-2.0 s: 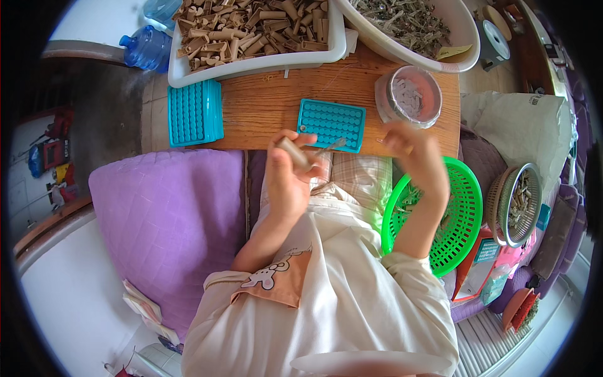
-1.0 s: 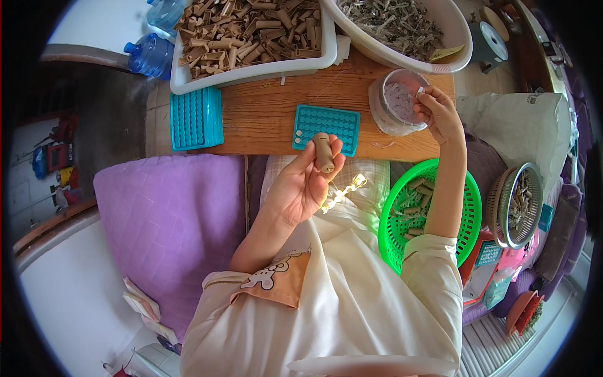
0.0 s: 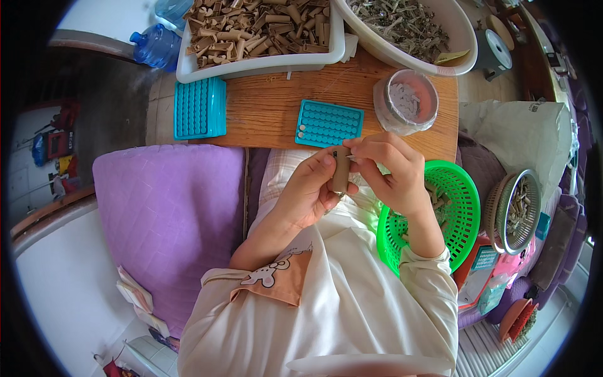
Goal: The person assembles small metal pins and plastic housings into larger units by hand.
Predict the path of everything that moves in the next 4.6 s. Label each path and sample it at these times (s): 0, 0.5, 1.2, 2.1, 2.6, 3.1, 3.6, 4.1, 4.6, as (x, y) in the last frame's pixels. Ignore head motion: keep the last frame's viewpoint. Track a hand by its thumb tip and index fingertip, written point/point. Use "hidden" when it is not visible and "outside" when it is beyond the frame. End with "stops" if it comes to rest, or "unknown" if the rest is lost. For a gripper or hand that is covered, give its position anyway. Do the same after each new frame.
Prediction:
brown cylindrical housing with light string: (341, 170) (347, 174) (347, 175) (350, 229) (387, 186) hidden hidden hidden hidden
brown plastic housing half: hidden hidden hidden hidden hidden hidden hidden (260, 3) (291, 128)
left hand: (323, 152)/(351, 150) (339, 157)/(356, 148) (341, 188)/(359, 173) (365, 249)/(367, 201) (380, 215)/(383, 165) (284, 42)/(282, 34) (261, 8)/(263, 6) (258, 4)/(256, 1) (284, 119)/(283, 118)
right hand: (363, 156)/(358, 150) (363, 163)/(359, 156) (386, 159)/(385, 151) (349, 241)/(326, 221) (392, 188)/(390, 177) (439, 207)/(445, 199) (428, 119)/(429, 104) (410, 10)/(411, 5) (393, 4)/outside

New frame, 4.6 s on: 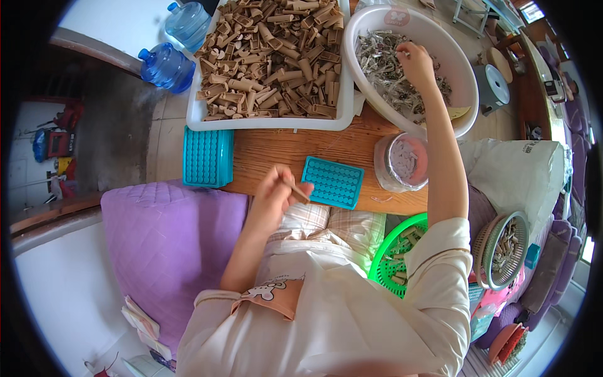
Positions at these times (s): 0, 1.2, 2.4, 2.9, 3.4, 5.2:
brown plastic housing half: (296, 189) (314, 230) (322, 227) (314, 224) (317, 223) (284, 221)
coiled light string with metal contacts: (403, 53) (339, 220) (325, 238) (319, 234) (322, 236) hidden
left hand: (289, 180)/(288, 180) (335, 231)/(333, 220) (317, 234)/(322, 209) (304, 223)/(312, 202) (314, 226)/(316, 204) (281, 220)/(284, 202)
right hand: (399, 55)/(400, 50) (339, 225)/(340, 222) (331, 243)/(330, 239) (329, 233)/(334, 227) (337, 229)/(340, 232) (311, 185)/(306, 179)

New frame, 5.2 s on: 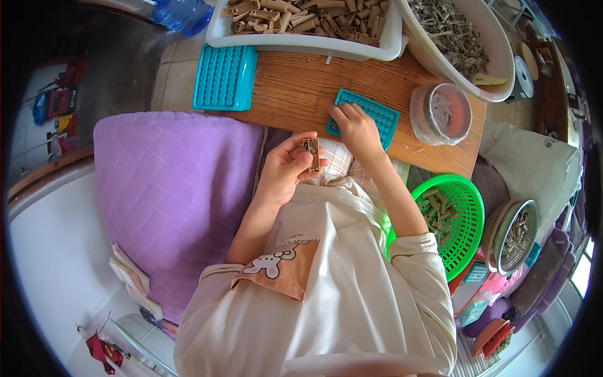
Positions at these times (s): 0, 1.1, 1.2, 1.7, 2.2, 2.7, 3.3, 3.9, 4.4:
brown plastic housing half: (311, 155) (338, 159) (334, 158) (315, 158) (321, 153) (303, 155) (296, 167) (297, 168) (301, 161)
teal plastic battery tray: (365, 119) (365, 119) (365, 119) (365, 119) (365, 119) (359, 118) (229, 92) (219, 78) (220, 77)
left hand: (309, 152)/(312, 134) (338, 156)/(344, 138) (332, 152)/(341, 139) (312, 154)/(319, 141) (321, 148)/(326, 136) (299, 149)/(305, 140) (291, 162)/(296, 153) (294, 162)/(301, 153) (298, 154)/(306, 146)
right hand: (341, 122)/(337, 115) (351, 157)/(349, 151) (351, 152)/(351, 144) (336, 127)/(337, 119) (333, 158)/(330, 144) (366, 143)/(366, 101) (245, 90)/(239, 82) (231, 87)/(238, 58) (376, 114)/(376, 106)

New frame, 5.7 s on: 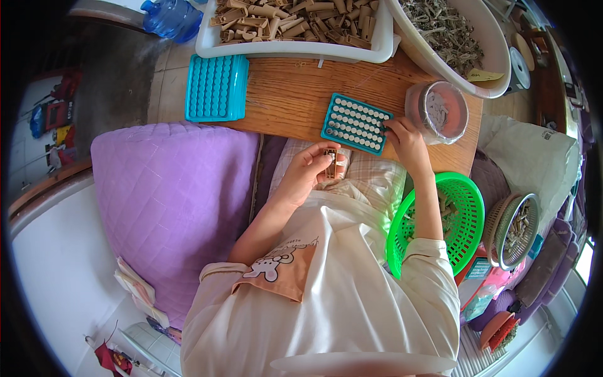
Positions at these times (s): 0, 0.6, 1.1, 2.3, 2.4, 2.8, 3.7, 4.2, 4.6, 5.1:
brown plastic housing half: (331, 163) (332, 166) (338, 169) (358, 183) (362, 191) (327, 173) (338, 140) (354, 151) (365, 159) (353, 150)
coiled light string with metal contacts: hidden hidden hidden hidden hidden hidden (335, 136) (349, 129) (361, 123) (350, 133)
brown plastic housing cover: hidden hidden hidden hidden hidden (320, 7) (375, 111) (363, 153) (366, 154) (354, 147)
left hand: (329, 156)/(338, 148) (332, 159)/(340, 152) (339, 166)/(344, 153) (355, 191)/(361, 177) (359, 200)/(366, 188) (327, 171)/(337, 159) (332, 139)/(334, 116) (359, 165)/(357, 134) (377, 169)/(371, 142) (359, 163)/(364, 142)
right hand: (390, 133)/(388, 124) (387, 131)/(390, 126) (392, 137)/(392, 135) (365, 188)/(368, 171) (369, 191)/(368, 164) (334, 16)/(329, 10) (383, 122)/(379, 100) (363, 165)/(369, 148) (356, 169)/(362, 157) (372, 165)/(372, 149)

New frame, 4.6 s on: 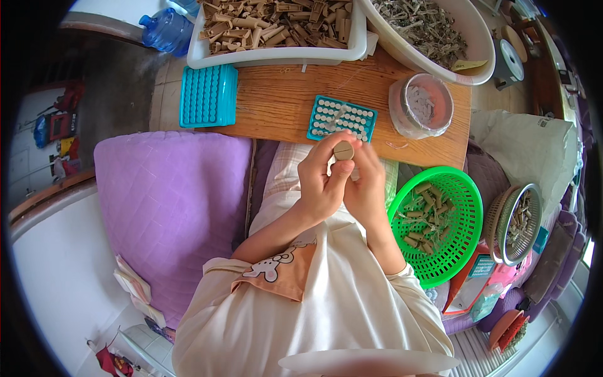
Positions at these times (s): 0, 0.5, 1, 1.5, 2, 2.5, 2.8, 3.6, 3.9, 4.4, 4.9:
brown plastic housing half: (343, 153) (329, 144) (336, 156) (341, 159) (349, 171) (345, 173) (347, 172) (341, 158) (366, 144) hidden hidden
coiled light string with metal contacts: (336, 118) (327, 129) (317, 141) (348, 183) hidden hidden hidden hidden (336, 139) hidden hidden
brown plastic housing cover: (344, 148) (330, 141) (336, 152) (343, 159) (350, 171) (347, 173) (348, 172) (343, 158) (366, 144) hidden hidden
small white plastic tab: hidden hidden hidden (426, 101) (364, 158) (366, 155) (354, 158) hidden hidden hidden hidden
left hand: (353, 161)/(347, 135) (334, 155)/(342, 137) (331, 160)/(343, 138) (334, 158)/(345, 136) (343, 164)/(351, 138) (340, 169)/(350, 142) (349, 176)/(354, 146) (342, 145)/(347, 125) (309, 122)/(311, 103) (250, 125)/(254, 115) (263, 124)/(270, 116)
right hand: (337, 164)/(342, 152) (354, 160)/(352, 144) (418, 94)/(416, 95) (430, 101)/(428, 96) (378, 159)/(379, 150) (369, 177)/(370, 164) (364, 174)/(364, 167) (360, 153)/(358, 140) (385, 154)/(384, 137) (442, 219)/(445, 213) (496, 196)/(480, 184)

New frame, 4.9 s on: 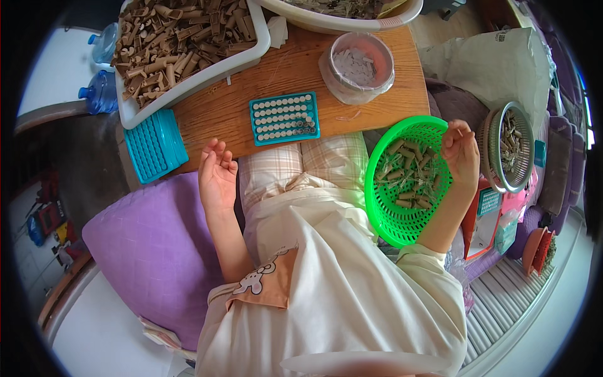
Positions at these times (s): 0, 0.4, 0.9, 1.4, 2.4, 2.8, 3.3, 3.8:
left hand: (209, 152)/(213, 141) (208, 159)/(211, 149) (202, 165)/(212, 164) (206, 150)/(218, 167) (204, 143)/(209, 146) (163, 98)/(167, 94) (164, 85)/(167, 68) outside
right hand: (472, 131)/(451, 124) (481, 105)/(463, 97) (489, 140)/(483, 134) (461, 154)/(457, 149) (442, 146)/(438, 144) (439, 138)/(435, 136) (439, 134)/(435, 132) (425, 124)/(422, 122)

